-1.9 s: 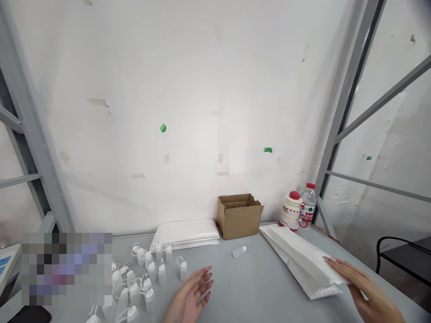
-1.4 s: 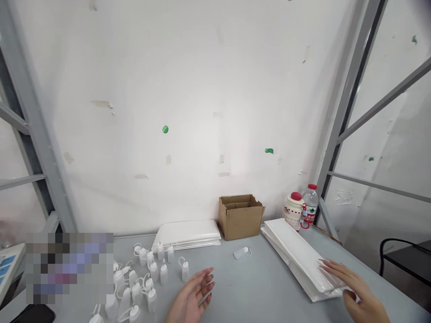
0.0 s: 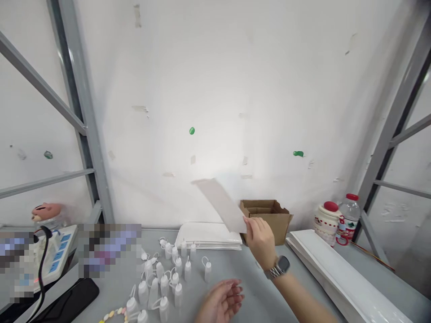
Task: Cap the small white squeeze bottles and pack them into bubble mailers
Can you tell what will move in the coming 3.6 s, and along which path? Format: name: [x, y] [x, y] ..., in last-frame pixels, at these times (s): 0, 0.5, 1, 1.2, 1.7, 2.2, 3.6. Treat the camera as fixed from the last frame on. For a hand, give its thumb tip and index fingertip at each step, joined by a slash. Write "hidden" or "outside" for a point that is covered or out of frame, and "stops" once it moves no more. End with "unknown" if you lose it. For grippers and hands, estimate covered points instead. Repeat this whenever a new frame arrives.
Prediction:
white bubble mailer: [222, 205] [241, 299] [243, 303] [243, 302] [243, 305] [241, 309] [239, 309]
small white squeeze bottle: [268, 261] [268, 261] [263, 259] [266, 255] [255, 277] [263, 293] hidden
left hand: [232, 279]/[237, 281] [235, 284]/[235, 280] [237, 295]/[239, 290] [238, 296]/[237, 291] [241, 296]/[235, 287] [241, 299]/[236, 292] [231, 277]/[227, 298]
right hand: [247, 222]/[243, 223] [293, 315]/[288, 321] [271, 263]/[267, 261] [272, 259]/[270, 261] [259, 283]/[258, 282] [269, 299]/[265, 295] [245, 287]/[247, 302]

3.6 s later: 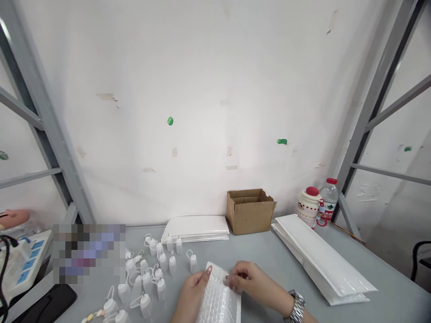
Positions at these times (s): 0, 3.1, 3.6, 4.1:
small white squeeze bottle: [193, 263] [205, 244] [188, 241] [221, 276]
right hand: [228, 275]/[230, 289] [202, 242]/[200, 237] [193, 227]/[191, 232] [220, 258]/[225, 271]

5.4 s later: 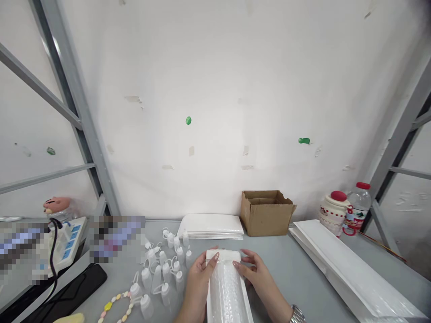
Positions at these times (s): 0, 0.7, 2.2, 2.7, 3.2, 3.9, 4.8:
white bubble mailer: [228, 289] [229, 290] [371, 241] [338, 248] [347, 252] stops
white bubble mailer: [212, 223] [212, 223] [212, 223] [212, 223] [212, 223] [212, 223] [226, 203]
left hand: [220, 254]/[219, 246] [229, 268]/[223, 252] [218, 261]/[220, 251] [217, 263]/[220, 255] [218, 264]/[223, 257] [219, 265]/[221, 258] [221, 261]/[223, 256]
right hand: [236, 262]/[239, 253] [237, 267]/[229, 259] outside [391, 292]/[375, 273] outside/[410, 270] [234, 240]/[223, 221] [251, 222]/[245, 221]

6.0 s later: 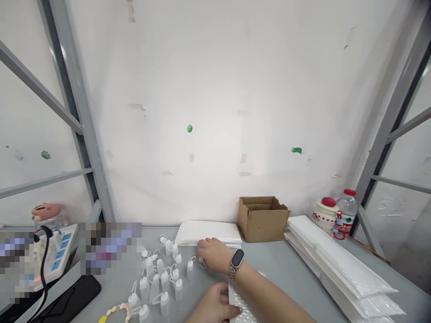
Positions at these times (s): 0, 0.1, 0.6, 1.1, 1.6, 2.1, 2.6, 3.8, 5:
white bubble mailer: [245, 295] [247, 305] [234, 291] [232, 296] [228, 294] [229, 297] stops
small white squeeze bottle: [201, 259] [207, 257] [256, 251] [244, 262] hidden hidden hidden hidden hidden
small white squeeze bottle: [190, 268] [190, 268] [190, 268] [190, 268] [190, 268] [190, 268] [221, 251] [235, 263] [237, 260]
right hand: [205, 257]/[200, 258] [209, 253]/[207, 255] [260, 245]/[260, 236] [243, 261]/[241, 250] [239, 263]/[248, 284] [201, 262]/[199, 250] [226, 236]/[222, 243] [231, 256]/[234, 268] [244, 251]/[243, 256]

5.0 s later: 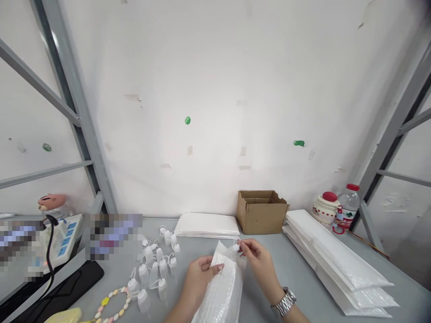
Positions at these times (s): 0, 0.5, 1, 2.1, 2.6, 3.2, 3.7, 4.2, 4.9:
white bubble mailer: [222, 287] [223, 289] [224, 286] [223, 289] [230, 297] [348, 228] [325, 234] [326, 235] [330, 240]
left hand: [226, 264]/[223, 261] [226, 263]/[228, 263] [224, 263]/[226, 264] [218, 255]/[218, 259] [227, 266]/[228, 265] [210, 255]/[218, 254] [210, 255]/[217, 255] [210, 256]/[217, 255] [217, 260]/[224, 259]
right hand: [240, 242]/[239, 248] [229, 251]/[233, 256] [227, 252]/[230, 268] [230, 259]/[222, 261] [234, 294]/[240, 288] [430, 272]/[412, 267] [369, 266]/[358, 258] [372, 273]/[360, 258] [338, 268]/[340, 243]

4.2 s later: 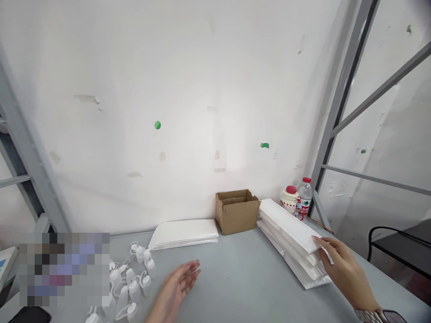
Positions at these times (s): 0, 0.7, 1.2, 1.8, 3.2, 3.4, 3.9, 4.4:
white bubble mailer: [185, 231] [185, 231] [185, 231] [190, 219] [203, 292] [208, 292] [205, 294] [201, 297]
small white squeeze bottle: [151, 267] [151, 267] [151, 267] [151, 267] [174, 242] [214, 252] [215, 263] [214, 270]
left hand: [188, 264]/[195, 262] [195, 267]/[203, 265] [193, 266]/[194, 260] [191, 262]/[194, 259] [207, 273]/[204, 268] [210, 285]/[206, 273] [210, 282]/[209, 273] [201, 266]/[207, 278]
right hand: [321, 249]/[314, 239] [296, 250]/[295, 229] [195, 240]/[199, 220] [206, 225]/[203, 224] [180, 233]/[176, 237] [220, 242]/[217, 244] [221, 252]/[217, 254] [213, 256]/[219, 265]

